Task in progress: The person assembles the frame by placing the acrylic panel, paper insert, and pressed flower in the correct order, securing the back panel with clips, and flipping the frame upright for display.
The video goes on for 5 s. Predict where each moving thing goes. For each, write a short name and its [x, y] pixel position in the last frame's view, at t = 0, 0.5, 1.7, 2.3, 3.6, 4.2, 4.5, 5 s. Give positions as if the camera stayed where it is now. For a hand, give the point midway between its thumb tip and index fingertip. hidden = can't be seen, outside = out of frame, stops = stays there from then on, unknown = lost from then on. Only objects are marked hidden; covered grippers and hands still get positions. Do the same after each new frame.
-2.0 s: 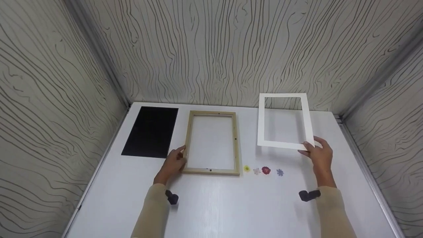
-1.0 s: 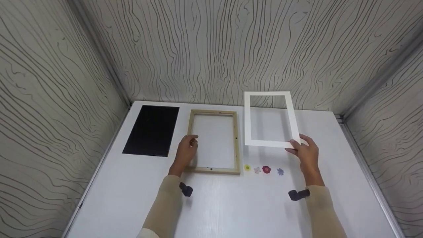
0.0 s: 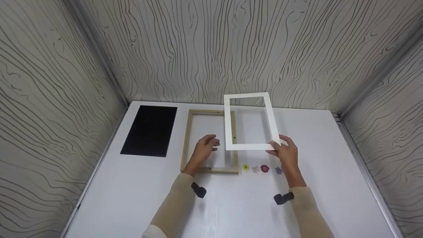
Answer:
white paper mat insert: [250, 122] [241, 125] [230, 131] [223, 134] [212, 139] stops
left hand: [221, 143] [223, 144] [213, 149] [205, 151] [195, 156] stops
right hand: [280, 144] [270, 147] [261, 152] [253, 155] [241, 161] stops

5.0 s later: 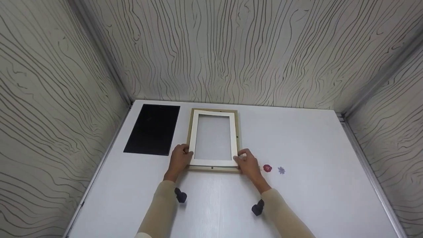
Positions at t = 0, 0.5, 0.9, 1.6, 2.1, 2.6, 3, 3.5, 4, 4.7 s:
right hand: [241, 161] [241, 161] [241, 162] [242, 161] [245, 161] [251, 162] [262, 160] [277, 163] [277, 169] [272, 171]

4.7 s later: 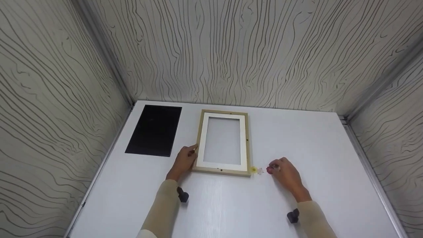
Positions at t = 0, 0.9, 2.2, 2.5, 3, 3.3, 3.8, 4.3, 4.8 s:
red pressed flower: [270, 170] [271, 170] [273, 159] [271, 155] [266, 150] [262, 147] [257, 144] [250, 142] [243, 141]
right hand: [274, 173] [277, 174] [279, 162] [277, 159] [272, 153] [269, 151] [263, 147] [257, 146] [249, 145]

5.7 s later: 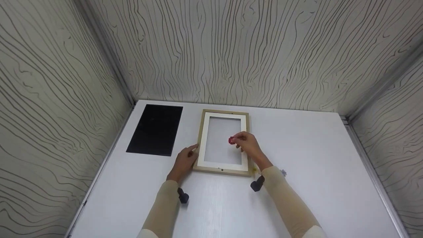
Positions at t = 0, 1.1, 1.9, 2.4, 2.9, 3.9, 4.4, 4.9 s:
red pressed flower: [232, 140] [223, 141] [223, 144] stops
right hand: [239, 144] [230, 145] [230, 148] [232, 147] [237, 145] [254, 147] [269, 150] [281, 155]

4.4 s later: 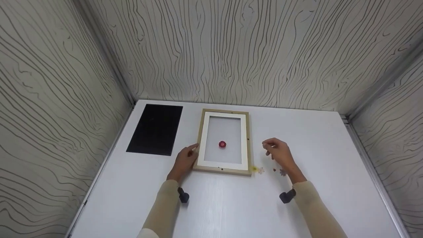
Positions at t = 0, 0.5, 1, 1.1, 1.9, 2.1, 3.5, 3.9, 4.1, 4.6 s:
blue pressed flower: [283, 172] [283, 172] [283, 172] [283, 172] [283, 172] [282, 171] [276, 170] stops
right hand: [269, 149] [281, 154] [287, 160] [287, 162] [288, 174] [287, 174] [279, 173] stops

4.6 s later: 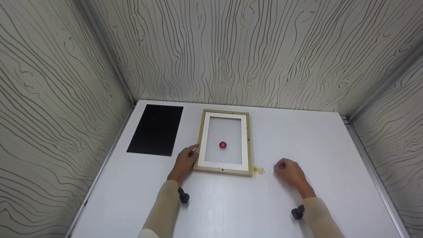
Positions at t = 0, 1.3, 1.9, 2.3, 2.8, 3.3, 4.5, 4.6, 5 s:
blue pressed flower: [276, 167] [259, 146] [250, 144] [245, 144] [240, 143] [237, 144] [236, 146] stops
right hand: [281, 173] [263, 151] [254, 150] [250, 149] [245, 148] stops

